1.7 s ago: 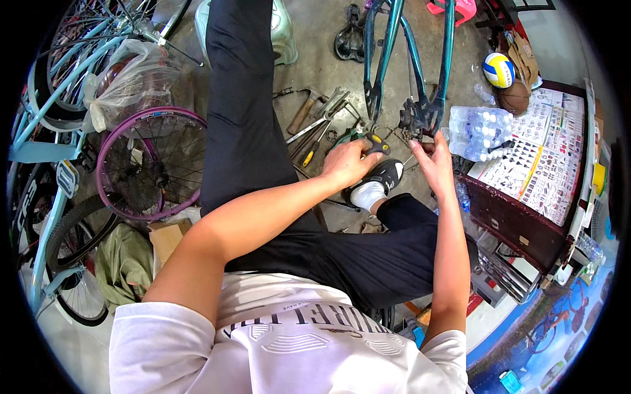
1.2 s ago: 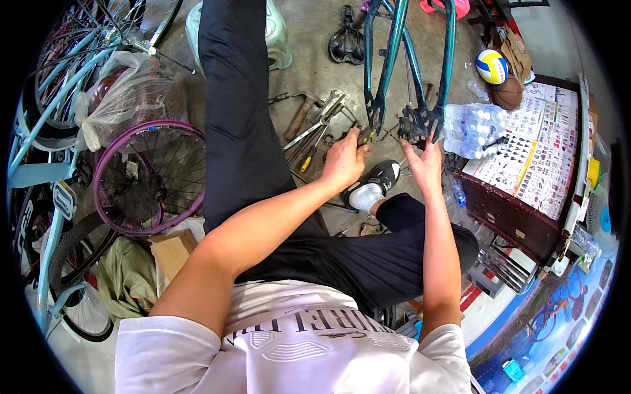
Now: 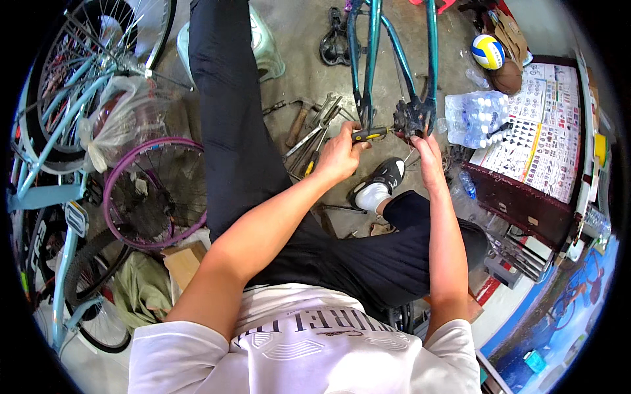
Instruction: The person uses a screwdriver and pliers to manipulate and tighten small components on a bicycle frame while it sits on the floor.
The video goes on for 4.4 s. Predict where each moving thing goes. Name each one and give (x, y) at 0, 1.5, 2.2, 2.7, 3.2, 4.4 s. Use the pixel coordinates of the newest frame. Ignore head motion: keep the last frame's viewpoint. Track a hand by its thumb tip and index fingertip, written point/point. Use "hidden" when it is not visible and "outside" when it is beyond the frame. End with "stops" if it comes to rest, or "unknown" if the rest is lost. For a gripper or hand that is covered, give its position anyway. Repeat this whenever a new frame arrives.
black and yellow T-handle hex wrench: (370, 135) (346, 124) (351, 127) (350, 129) (364, 138) hidden
left hand: (363, 144)/(352, 127) (366, 35)/(347, 20) (369, 36)/(350, 24) (367, 37)/(349, 26) (370, 38)/(349, 27) (323, 117)/(318, 108)
right hand: (414, 138)/(408, 122) (348, 145)/(336, 146) (351, 148)/(340, 154) (352, 153)/(340, 164) (360, 180)/(366, 176) (374, 118)/(391, 93)

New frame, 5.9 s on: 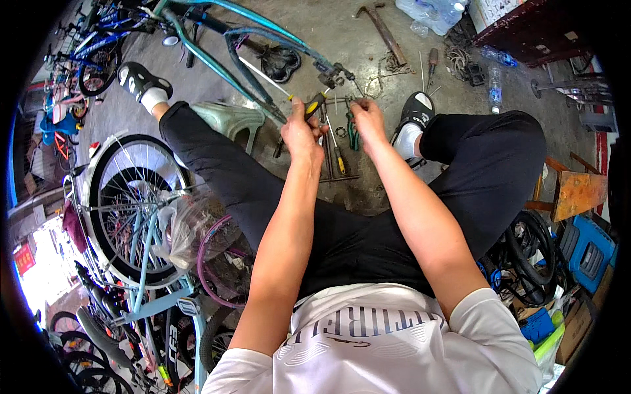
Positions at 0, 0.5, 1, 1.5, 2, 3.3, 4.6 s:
black and yellow T-handle hex wrench: (309, 107) (312, 106) (322, 113) (324, 120) (325, 118) (330, 95) (328, 96)
left hand: (295, 99)/(309, 112) (302, 108)/(300, 106) (309, 107)/(318, 113) (321, 110)/(332, 108) (328, 110)/(328, 106) (324, 100)/(317, 98) (318, 97)/(311, 102)
right hand: (352, 104)/(353, 104) (349, 103)/(347, 104) (355, 106)/(352, 109) (365, 110)/(362, 112) (371, 113)/(367, 114) (342, 139)/(345, 120) (332, 127)/(336, 122)

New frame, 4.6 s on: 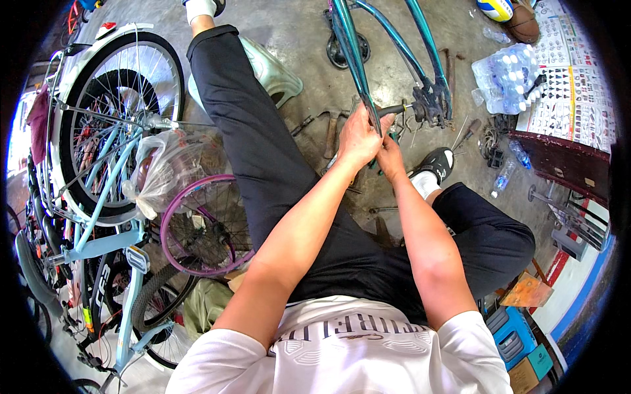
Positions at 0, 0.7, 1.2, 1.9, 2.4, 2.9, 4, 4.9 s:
black and yellow T-handle hex wrench: (387, 113) (393, 114) (397, 115) (395, 114) (390, 116) (371, 111) (380, 111) (396, 112)
left hand: (392, 116)/(376, 113) (395, 118)/(380, 118) (398, 118)/(383, 122) (396, 119)/(384, 114) (394, 122)/(380, 114) (407, 90)/(404, 81) (401, 80)/(390, 81) (320, 104)/(321, 96)
right hand: (368, 139)/(370, 135) (365, 155)/(376, 137) (370, 159)/(383, 141) (366, 138)/(370, 135) (382, 133)/(377, 131) (371, 129)/(365, 137) (384, 138)/(378, 153) (410, 80)/(399, 69)

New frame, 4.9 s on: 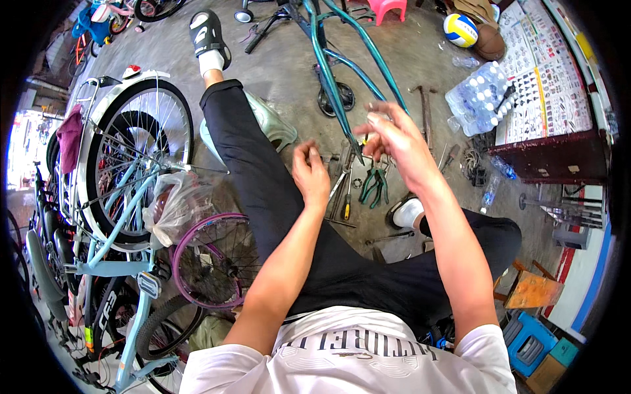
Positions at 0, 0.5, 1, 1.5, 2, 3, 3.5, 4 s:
black and yellow T-handle hex wrench: (367, 144) (362, 143) (359, 135) (354, 152) (388, 148) (352, 143) (352, 144) (351, 149)
left hand: (313, 147)/(312, 141) (340, 153)/(338, 134) (340, 134)/(337, 110) (358, 171)/(354, 154) (390, 150)/(367, 129) (319, 177)/(313, 161) (341, 149)/(343, 125) (357, 164)/(353, 163)
right hand: (372, 118)/(368, 111) (341, 84)/(341, 94) (359, 144)/(364, 137) (388, 182)/(390, 178) (396, 174)/(394, 171) (351, 136)/(350, 154) (351, 137)/(350, 153) (378, 160)/(379, 162)

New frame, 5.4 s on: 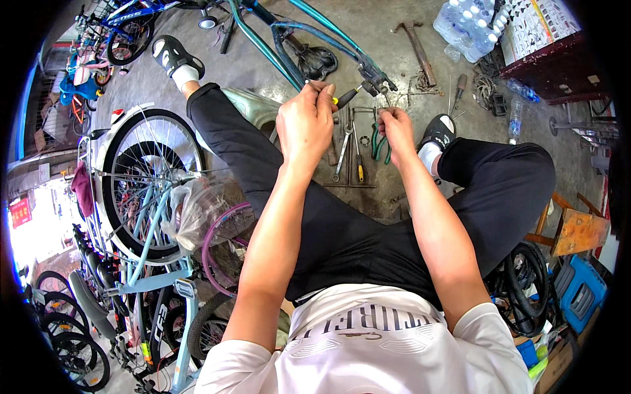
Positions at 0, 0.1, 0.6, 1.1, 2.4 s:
black and yellow T-handle hex wrench: (339, 101) (339, 100) (333, 94) (335, 98) (347, 113)
left hand: (328, 88)/(326, 89) (326, 86)/(325, 88) (309, 56)/(294, 63) (288, 53)/(278, 47) (363, 141)/(367, 145)
right hand: (380, 110)/(379, 115) (379, 111)/(377, 116) (383, 112)/(380, 115) (330, 97)/(332, 105) (371, 119)/(378, 124)

